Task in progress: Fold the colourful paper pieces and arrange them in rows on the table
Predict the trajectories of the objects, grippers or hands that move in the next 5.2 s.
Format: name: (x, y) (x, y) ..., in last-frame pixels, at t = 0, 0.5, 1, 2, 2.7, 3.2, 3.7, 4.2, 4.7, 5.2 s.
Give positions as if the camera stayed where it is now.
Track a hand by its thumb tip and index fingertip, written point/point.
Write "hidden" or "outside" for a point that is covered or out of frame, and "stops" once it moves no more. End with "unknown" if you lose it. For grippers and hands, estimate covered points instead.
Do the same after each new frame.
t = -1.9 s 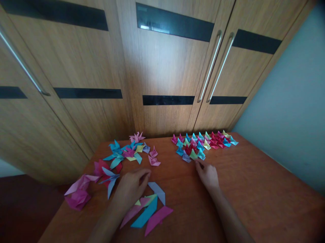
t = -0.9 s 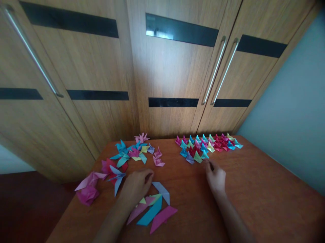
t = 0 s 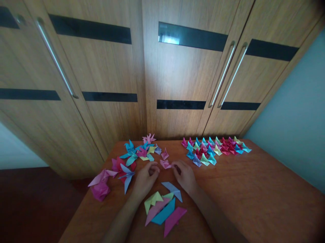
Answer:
pink paper boat: (166, 165) (171, 171) (220, 149) (220, 158) stops
left hand: (159, 170)/(160, 165) (166, 171)/(168, 172) (162, 171)/(165, 169) (161, 173)/(165, 171) (161, 172)/(165, 172) (161, 172)/(165, 172) (162, 172)/(166, 173) (163, 172)/(166, 173) (163, 173)/(166, 173) (163, 175)/(167, 174)
right hand: (175, 168)/(171, 167) (178, 173)/(176, 172) (225, 157)/(225, 158) (222, 162)/(224, 163) (215, 164)/(216, 164) (222, 163)/(224, 162) (223, 163)/(224, 163) (223, 161)/(224, 160) (222, 163)/(223, 161) (210, 166)/(208, 165)

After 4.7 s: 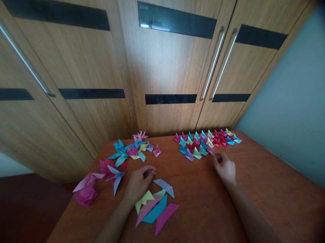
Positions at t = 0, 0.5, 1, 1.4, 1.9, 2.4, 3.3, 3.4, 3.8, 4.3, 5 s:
pink paper boat: (157, 151) (157, 151) (157, 151) (157, 151) (157, 151) (157, 151) (162, 152) (164, 157) (171, 175) (222, 144) (218, 148)
left hand: (154, 172)/(157, 172) (154, 174)/(158, 173) (153, 174)/(158, 173) (153, 175)/(158, 173) (153, 174)/(158, 173) (153, 173)/(157, 172) (156, 156)/(159, 156) (158, 161)/(162, 159) (165, 175)/(167, 174) (162, 173)/(163, 172) (160, 171)/(161, 171)
right hand: (214, 156)/(215, 154) (203, 160)/(201, 159) (195, 162)/(196, 163) (193, 159)/(195, 160) (192, 157)/(194, 159) (197, 159)/(196, 161) (177, 166)/(174, 167) (178, 166)/(175, 162) (179, 173)/(175, 175) (227, 149)/(227, 149) (221, 151)/(222, 152)

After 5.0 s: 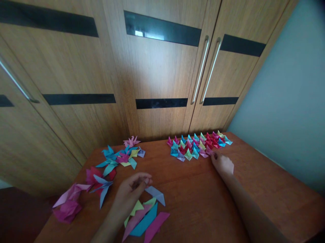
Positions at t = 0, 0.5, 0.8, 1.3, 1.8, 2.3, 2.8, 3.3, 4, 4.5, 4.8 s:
yellow paper boat: (134, 153) (134, 153) (134, 153) (134, 153) (134, 153) (137, 158) (141, 164) (145, 171) (145, 172) (141, 170) (140, 165)
left hand: (149, 179)/(151, 178) (149, 180)/(151, 178) (149, 180)/(151, 178) (150, 180)/(152, 179) (120, 156)/(119, 150) (145, 149)/(145, 146) (150, 160)/(149, 156) (144, 171)/(145, 163) (145, 178)/(145, 169) (142, 178)/(144, 178) (134, 173)/(138, 168)
right hand: (212, 154)/(214, 155) (213, 155)/(213, 154) (213, 155)/(214, 154) (216, 153)/(217, 148) (162, 176)/(158, 172) (164, 177)/(158, 177) (164, 178)/(159, 180) stops

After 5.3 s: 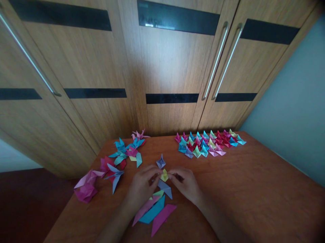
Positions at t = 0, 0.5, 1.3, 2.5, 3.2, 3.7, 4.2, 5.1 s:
yellow paper boat: (165, 175) (203, 142) (227, 148) stops
lavender paper boat: (161, 163) (161, 163) (161, 163) (161, 163) (162, 168) (165, 171) (165, 173) (237, 152)
left hand: (160, 176)/(164, 175) (156, 171)/(159, 171) (154, 169)/(158, 169) (160, 172)/(163, 164) (155, 168)/(159, 166) (159, 172)/(164, 167) (162, 172)/(164, 172) (159, 169)/(161, 168)
right hand: (170, 176)/(167, 176) (211, 150)/(210, 149) (230, 153)/(232, 152) (198, 162)/(199, 164) (176, 164)/(177, 168) (169, 174)/(169, 171) (172, 174)/(168, 176) (244, 157)/(245, 158)

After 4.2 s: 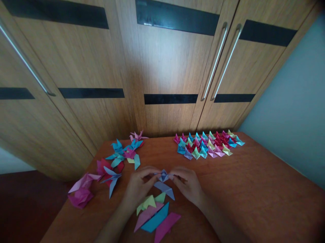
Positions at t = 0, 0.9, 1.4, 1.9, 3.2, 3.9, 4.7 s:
lavender paper boat: (164, 176) (236, 153) (235, 149) stops
pale yellow paper boat: (147, 203) (147, 203) (147, 203) (147, 203) (146, 206) (159, 172) (166, 175)
left hand: (160, 175)/(163, 175) (158, 172)/(160, 171) (157, 172)/(158, 170) (156, 171)/(157, 170) (142, 210)/(146, 199) (153, 173)/(155, 168) (160, 175)/(162, 171)
right hand: (171, 177)/(167, 179) (243, 158)/(244, 159) (237, 154)/(240, 154) (237, 154)/(239, 153) (170, 173)/(167, 168) (174, 175)/(169, 168) (171, 176)/(168, 176)

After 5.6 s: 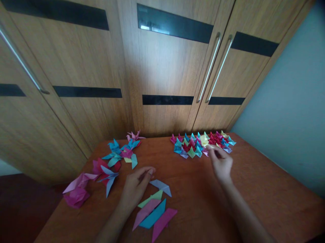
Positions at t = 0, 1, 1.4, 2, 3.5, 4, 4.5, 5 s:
pale yellow paper boat: (204, 140) (231, 146) stops
flat lavender folded paper: (162, 186) (162, 186) (162, 186) (162, 186) (161, 187) (159, 181) stops
flat light green folded paper: (152, 198) (152, 198) (152, 198) (152, 198) (158, 195) (155, 189) stops
flat light pink folded paper: (145, 212) (145, 212) (145, 212) (145, 212) (145, 212) (144, 211) (145, 204) (145, 204)
left hand: (152, 171)/(155, 171) (157, 174)/(159, 173) (158, 176)/(161, 175) (158, 177)/(161, 176) (156, 197)/(161, 182) (154, 193)/(161, 182) (135, 149)/(135, 141) (152, 178)/(156, 172)
right hand: (210, 149)/(208, 147) (234, 150)/(237, 151) (235, 150)/(237, 150) (235, 150)/(237, 151) (168, 170)/(165, 171) (165, 170)/(160, 170) (165, 170)/(161, 171) (164, 173)/(160, 175)

